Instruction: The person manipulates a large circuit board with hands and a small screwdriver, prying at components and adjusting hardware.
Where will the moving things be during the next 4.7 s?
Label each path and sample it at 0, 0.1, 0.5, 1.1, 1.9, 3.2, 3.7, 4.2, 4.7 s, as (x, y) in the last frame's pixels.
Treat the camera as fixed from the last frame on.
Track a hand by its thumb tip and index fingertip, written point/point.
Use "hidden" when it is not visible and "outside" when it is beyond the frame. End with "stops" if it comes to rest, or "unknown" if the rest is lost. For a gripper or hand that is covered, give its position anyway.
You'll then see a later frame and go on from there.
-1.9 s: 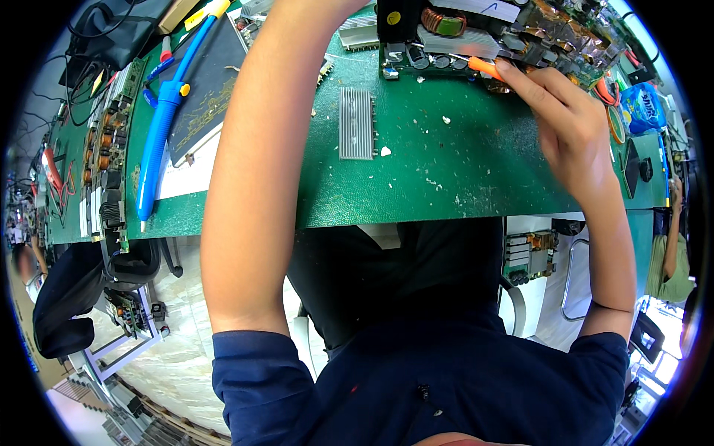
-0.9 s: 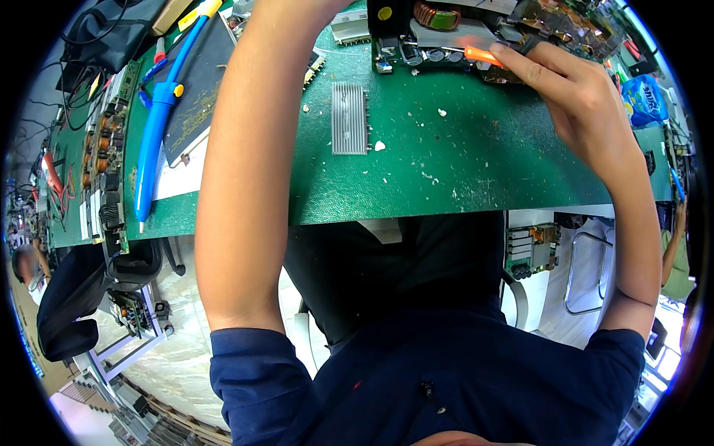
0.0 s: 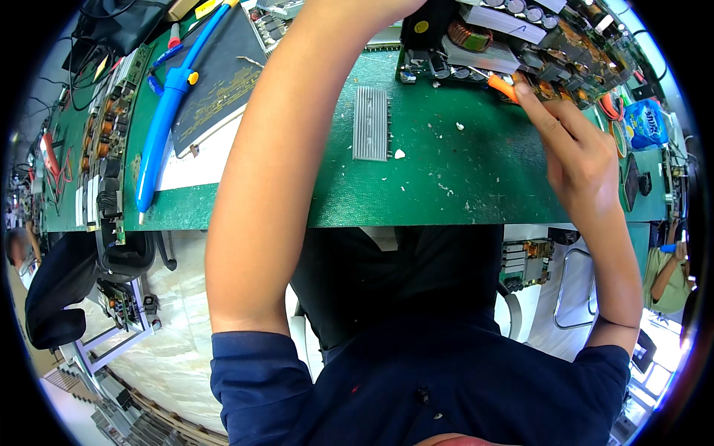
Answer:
large green circuit board: (538, 40) (539, 41) (539, 41) (540, 41) (541, 42) (540, 47) (517, 32) (493, 27) (491, 81)
orange-handled screwdriver: (515, 95) (516, 95) (519, 93) (521, 88) (515, 89) (534, 150) (659, 154) (607, 79) (603, 86)
right hand: (551, 134)/(517, 85) (553, 131)/(517, 85) (556, 127)/(519, 82) (567, 119)/(518, 75) (558, 117)/(515, 77) (513, 148)/(521, 130) (653, 135)/(644, 114) (594, 63)/(584, 71) (587, 76)/(595, 97)

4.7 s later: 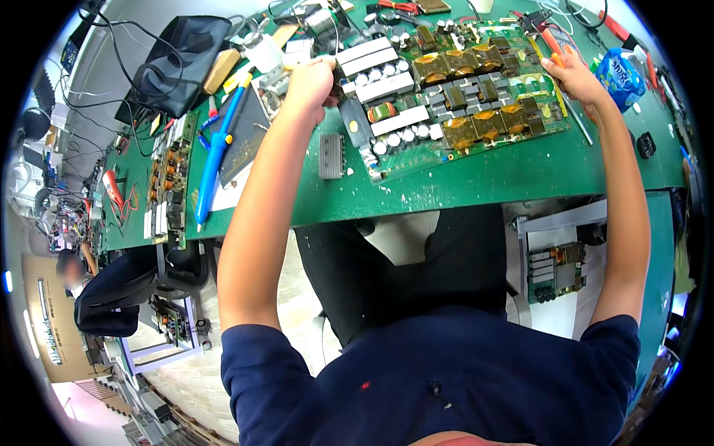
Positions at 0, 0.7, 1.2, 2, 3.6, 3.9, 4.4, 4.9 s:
large green circuit board: (448, 98) (457, 115) (462, 133) (434, 135) (432, 135) (433, 140) (439, 142) (441, 140)
orange-handled screwdriver: (557, 59) (557, 79) (563, 101) (469, 206) (465, 147) (601, 168) (477, 197) (467, 185)
black cylindrical capacitor with silver top: (379, 147) (379, 147) (379, 147) (379, 147) (379, 147) (379, 147) (395, 178) (392, 183)
left hand: (330, 56)/(341, 62) (338, 79)/(330, 92) (351, 99)/(342, 105) (380, 214)/(365, 192) (398, 218)/(386, 201) (404, 227)/(375, 194) (414, 217)/(385, 168) (419, 218)/(383, 171)
right hand: (538, 58)/(554, 74) (539, 82)/(558, 95) (551, 103)/(569, 117) (440, 213)/(440, 176) (458, 159)/(447, 132) (617, 173)/(606, 135) (484, 214)/(482, 180) (462, 221)/(461, 182)

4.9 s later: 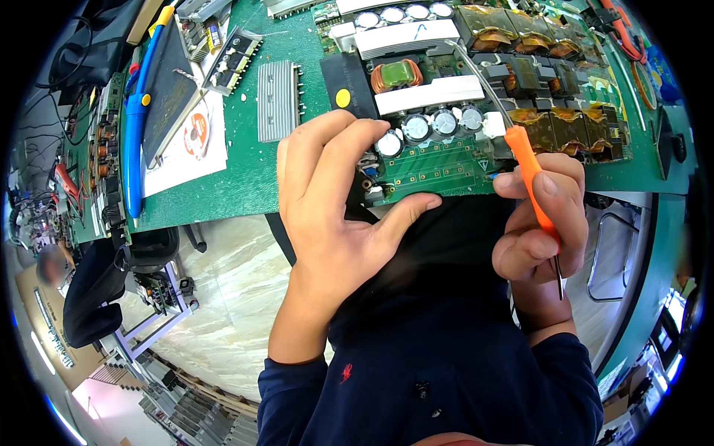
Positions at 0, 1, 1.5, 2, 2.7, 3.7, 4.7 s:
orange-handled screwdriver: (537, 182) (573, 168) (562, 165) (561, 163) (556, 170) (552, 154) (635, 174)
black cylindrical capacitor with silver top: (388, 144) (385, 144) (379, 150) (377, 153) (388, 145) (475, 228) hidden
left hand: (429, 197)/(374, 124) (422, 210)/(368, 123) (430, 211)/(370, 137) (424, 213)/(365, 139) (414, 205)/(383, 126) (409, 209)/(372, 197) (390, 193)/(388, 169)
right hand: (516, 244)/(527, 175) (569, 234)/(576, 155) (535, 228)/(553, 174) (555, 232)/(565, 155) (551, 226)/(557, 158) (558, 233)/(566, 151) (631, 232)/(640, 147)

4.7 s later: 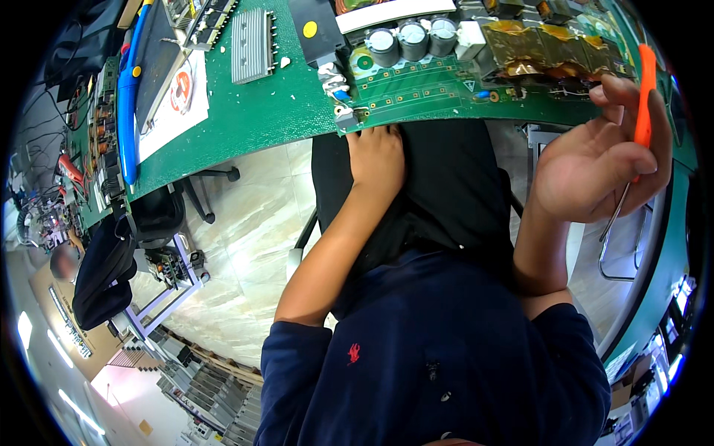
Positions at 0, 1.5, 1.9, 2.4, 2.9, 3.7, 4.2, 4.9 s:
orange-handled screwdriver: (645, 106) (628, 207) (640, 202) (647, 202) (650, 230) (644, 217) (634, 205) (626, 193)
left hand: (391, 148)/(388, 123) (342, 146)/(348, 144) (341, 148)/(346, 147) (337, 151)/(343, 150) (317, 165)/(313, 153) outside outside (131, 17)/outside
right hand: (648, 171)/(647, 81) (595, 216)/(614, 192) (605, 216)/(625, 186) (612, 224)/(633, 186) (616, 239)/(640, 209) (615, 228)/(631, 197) (603, 216)/(616, 188) (594, 208)/(604, 179)

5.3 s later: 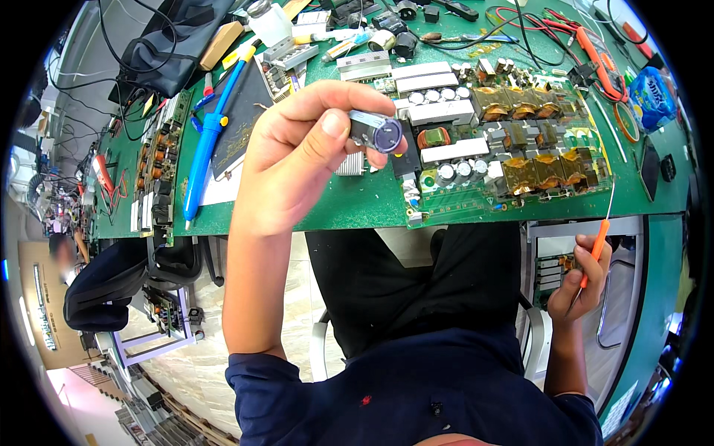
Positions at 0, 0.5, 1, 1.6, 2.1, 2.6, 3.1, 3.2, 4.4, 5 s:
orange-handled screwdriver: (596, 251) (591, 254) (593, 237) (536, 158) (525, 130) (487, 130) (509, 152) (500, 121) (526, 104) (449, 109)
black cylindrical capacitor with silver top: (376, 132) (288, 66) hidden hidden hidden hidden hidden hidden hidden hidden
left hand: (333, 116)/(381, 105) (305, 69)/(292, 54) (428, 188)/(425, 158) (429, 189)/(421, 162) (438, 192)/(428, 163) (447, 185)/(439, 162) (448, 182)/(441, 166) (446, 182)/(437, 169) (448, 182)/(441, 165) (443, 184)/(430, 171)
right hand: (576, 268)/(579, 244) (569, 266)/(574, 248) (615, 299)/(588, 218) (547, 131)/(524, 133) (525, 104)/(523, 121) (457, 95)/(471, 110) (488, 123)/(498, 136) (471, 93)/(488, 117) (508, 68)/(503, 107) (405, 90)/(444, 125)

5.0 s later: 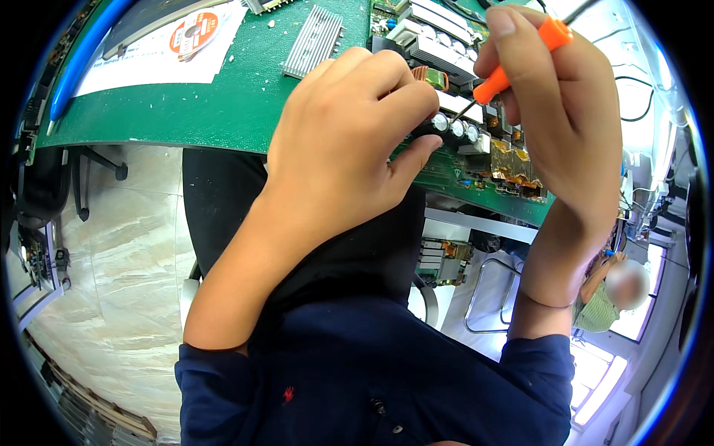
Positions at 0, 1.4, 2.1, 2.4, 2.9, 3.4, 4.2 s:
orange-handled screwdriver: (520, 64) (566, 113) (513, 128) (522, 189) (524, 201) (439, 236) (466, 226)
left hand: (416, 135)/(417, 114) (417, 140)/(421, 111) (417, 143)/(426, 108) (425, 142)/(431, 109) (420, 140)/(441, 113) (415, 139)/(430, 114) (407, 141)/(431, 113)
right hand: (487, 13)/(490, 73) (581, 75)/(529, 102) (481, 87)/(483, 107) (501, 157)/(489, 154) (529, 191)/(495, 163) (407, 232)/(446, 183) (454, 228)/(459, 181)

